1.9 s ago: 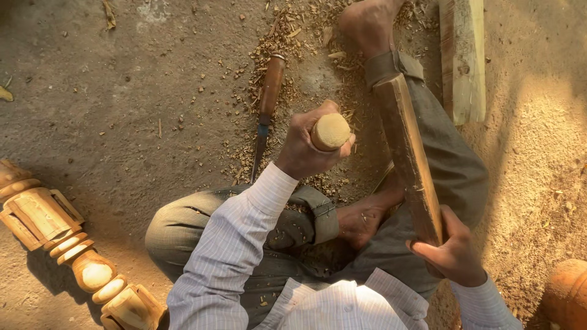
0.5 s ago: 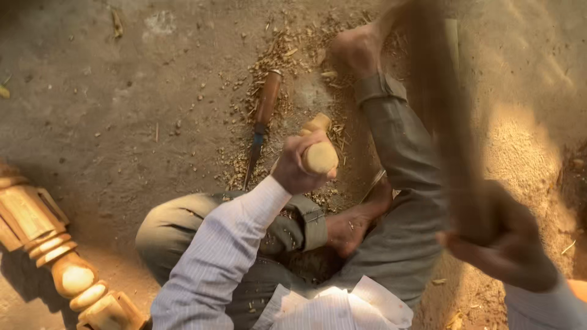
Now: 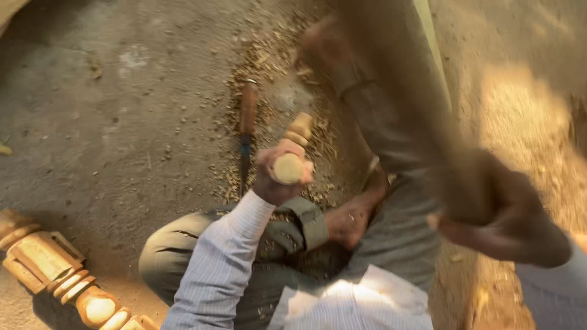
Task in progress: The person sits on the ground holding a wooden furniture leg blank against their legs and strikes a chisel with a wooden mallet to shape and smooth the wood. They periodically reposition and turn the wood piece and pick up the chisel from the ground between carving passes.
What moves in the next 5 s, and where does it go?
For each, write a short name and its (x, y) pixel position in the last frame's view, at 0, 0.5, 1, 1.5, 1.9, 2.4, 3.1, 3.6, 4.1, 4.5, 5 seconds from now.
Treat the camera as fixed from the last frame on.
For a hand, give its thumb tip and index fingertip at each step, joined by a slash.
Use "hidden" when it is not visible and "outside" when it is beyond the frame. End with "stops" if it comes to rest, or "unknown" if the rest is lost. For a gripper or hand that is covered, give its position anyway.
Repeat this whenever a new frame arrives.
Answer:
long wooden block mallet: (413, 96) (371, 90) (368, 119) (365, 113) (346, 126) (380, 152) (416, 179) (423, 182) (426, 185) (425, 185) (430, 174)
wide flat-blade chisel: (287, 170) (285, 172) (277, 150) (286, 146) (292, 148) (238, 131) (192, 166) stops
narrow chisel with metal-ringed handle: (247, 135) (247, 135) (247, 135) (247, 135) (247, 135) (247, 135) (238, 109) (229, 122) (259, 143) (272, 150) (293, 162)
left hand: (313, 168)/(301, 155) (310, 168)/(300, 158) (305, 146)/(296, 140) (313, 148)/(302, 142) (313, 151)/(307, 142) (277, 124)/(257, 122) (257, 122)/(228, 106) (257, 115)/(241, 95) (288, 136)/(276, 127) (297, 150)/(287, 138) (315, 174)/(307, 144)
right hand: (434, 219)/(441, 190) (399, 213)/(405, 143) (394, 211)/(401, 172) (395, 214)/(403, 170) (393, 214)/(397, 168) (390, 225)/(402, 194) (413, 243)/(427, 224) (417, 245)/(433, 227) (419, 246)/(437, 228) (418, 246)/(436, 227) (429, 246)/(438, 226)

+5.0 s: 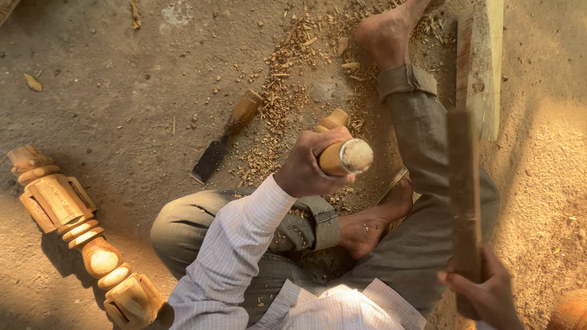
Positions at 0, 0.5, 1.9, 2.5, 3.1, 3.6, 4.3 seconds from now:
long wooden block mallet: (465, 204) (446, 146) (445, 150) (445, 159) (543, 119) (492, 124) (529, 122)
narrow chisel with metal-ringed handle: (334, 160) (337, 160) (323, 164) (329, 160) (342, 151) (346, 151) (341, 155)
left hand: (355, 179)/(355, 146) (358, 174)/(353, 163) (352, 166)/(340, 149) (351, 177)/(351, 151) (358, 167)/(357, 148) stops
right hand: (445, 276)/(458, 258) (491, 265)/(501, 218) (430, 257)/(445, 221) (432, 260)/(447, 226) (460, 259)/(474, 218) (449, 255)/(460, 213) (453, 249)/(466, 214)

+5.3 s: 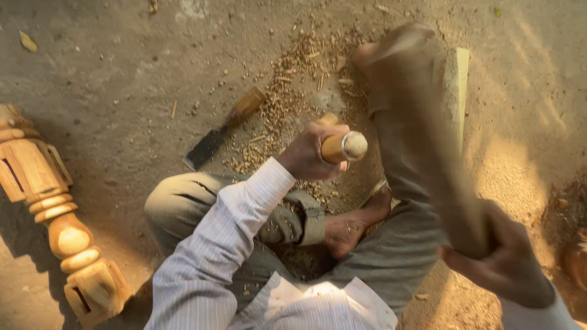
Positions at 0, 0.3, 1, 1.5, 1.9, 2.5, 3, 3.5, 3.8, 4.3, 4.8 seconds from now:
long wooden block mallet: (431, 142) (381, 163) (585, 230) outside (557, 95) (420, 151) (383, 161) (431, 198) (430, 205) (421, 201) (419, 199)
narrow chisel with metal-ringed handle: (334, 149) (332, 152) (328, 143) (327, 141) (327, 140) (328, 144) (322, 149) (306, 133) (317, 144) (322, 114) (291, 124)
left hand: (347, 164)/(348, 151) (345, 167)/(352, 145) (340, 161)/(342, 148) (338, 157)/(347, 144) (339, 152)/(346, 139) (340, 158)/(342, 144) (338, 162)/(335, 150) (334, 128)/(327, 126) (346, 141)/(342, 134) (339, 131)/(333, 95) (316, 121)/(296, 104)
right hand: (446, 251)/(461, 217) (420, 246)/(432, 209) (467, 259)/(483, 214) (460, 256)/(480, 207) (436, 232)/(457, 204) (426, 222)/(441, 213) (412, 234)/(423, 198) (404, 262)/(415, 247) (401, 261)/(412, 245) (397, 258)/(406, 242) (397, 261)/(404, 243)

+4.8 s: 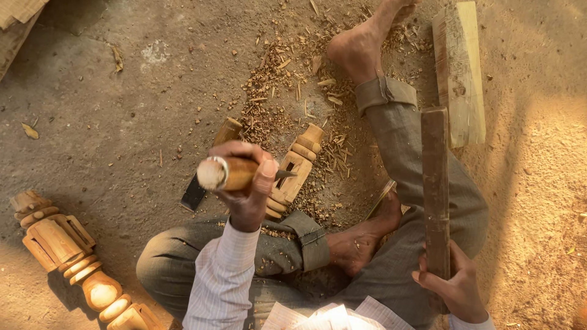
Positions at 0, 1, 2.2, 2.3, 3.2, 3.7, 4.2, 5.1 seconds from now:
long wooden block mallet: (437, 197) (442, 205) (436, 206) (433, 203) (286, 222) (324, 170) (244, 183) (284, 210)
narrow chisel with metal-ringed handle: (240, 173) (232, 194) (241, 210) (248, 219) (251, 212) (252, 208) hidden hidden
left hand: (270, 161)/(240, 150) (246, 178)/(223, 179) (257, 195)/(231, 196) (266, 203)/(240, 201) (292, 191)/(270, 186) (283, 190)/(269, 190) (289, 190)/(274, 189) (316, 173)/(289, 163)
right hand: (418, 273)/(426, 249) (423, 281)/(429, 254) (421, 283)/(426, 254) (421, 282)/(426, 251) (407, 263)/(409, 224) (424, 269)/(427, 202) (403, 285)/(403, 235) (396, 263)/(402, 226)

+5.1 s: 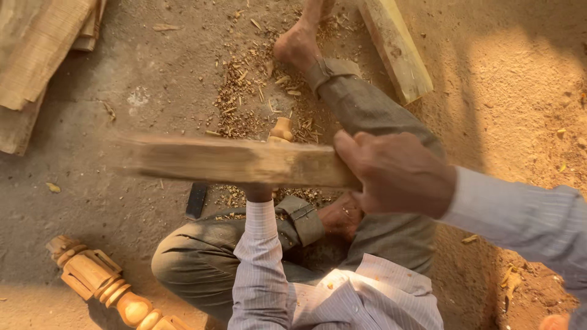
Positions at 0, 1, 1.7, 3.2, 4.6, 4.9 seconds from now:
long wooden block mallet: (243, 163) (264, 153) (179, 131) (398, 145) stops
narrow chisel with metal-ringed handle: hidden (249, 174) hidden (285, 93) (267, 128) (274, 142)
left hand: (276, 140)/(251, 137) (274, 136)/(229, 137) (243, 163)/(237, 123) (308, 95)/(295, 84) (289, 133)/(277, 117) (297, 146)/(283, 132)
right hand: (349, 185)/(341, 150) (356, 177)/(348, 136) (332, 199)/(328, 158) (414, 213)/(420, 186) (409, 210)/(419, 192) (408, 210)/(418, 191)

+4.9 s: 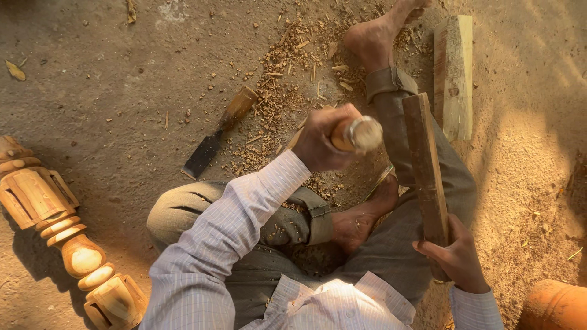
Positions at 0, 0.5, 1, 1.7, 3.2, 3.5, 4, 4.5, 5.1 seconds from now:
long wooden block mallet: (427, 179) (526, 136) (546, 195) (432, 156) (442, 190) (439, 190) (435, 194) stops
narrow chisel with metal-ringed handle: (346, 136) (340, 145) (329, 138) (354, 99) (330, 136) (346, 88) (348, 87) (344, 74) (344, 70)
left hand: (368, 150)/(363, 130) (357, 160)/(351, 143) (344, 154)/(340, 134) (362, 100)/(352, 100) (353, 136)/(347, 123) (353, 97)/(352, 77) (349, 90)/(343, 72) (347, 87)/(339, 73) (350, 84)/(338, 67)
right hand: (416, 244)/(430, 229) (437, 249)/(458, 220) (424, 231)/(445, 206) (422, 234)/(436, 210) (425, 255)/(439, 243) stops

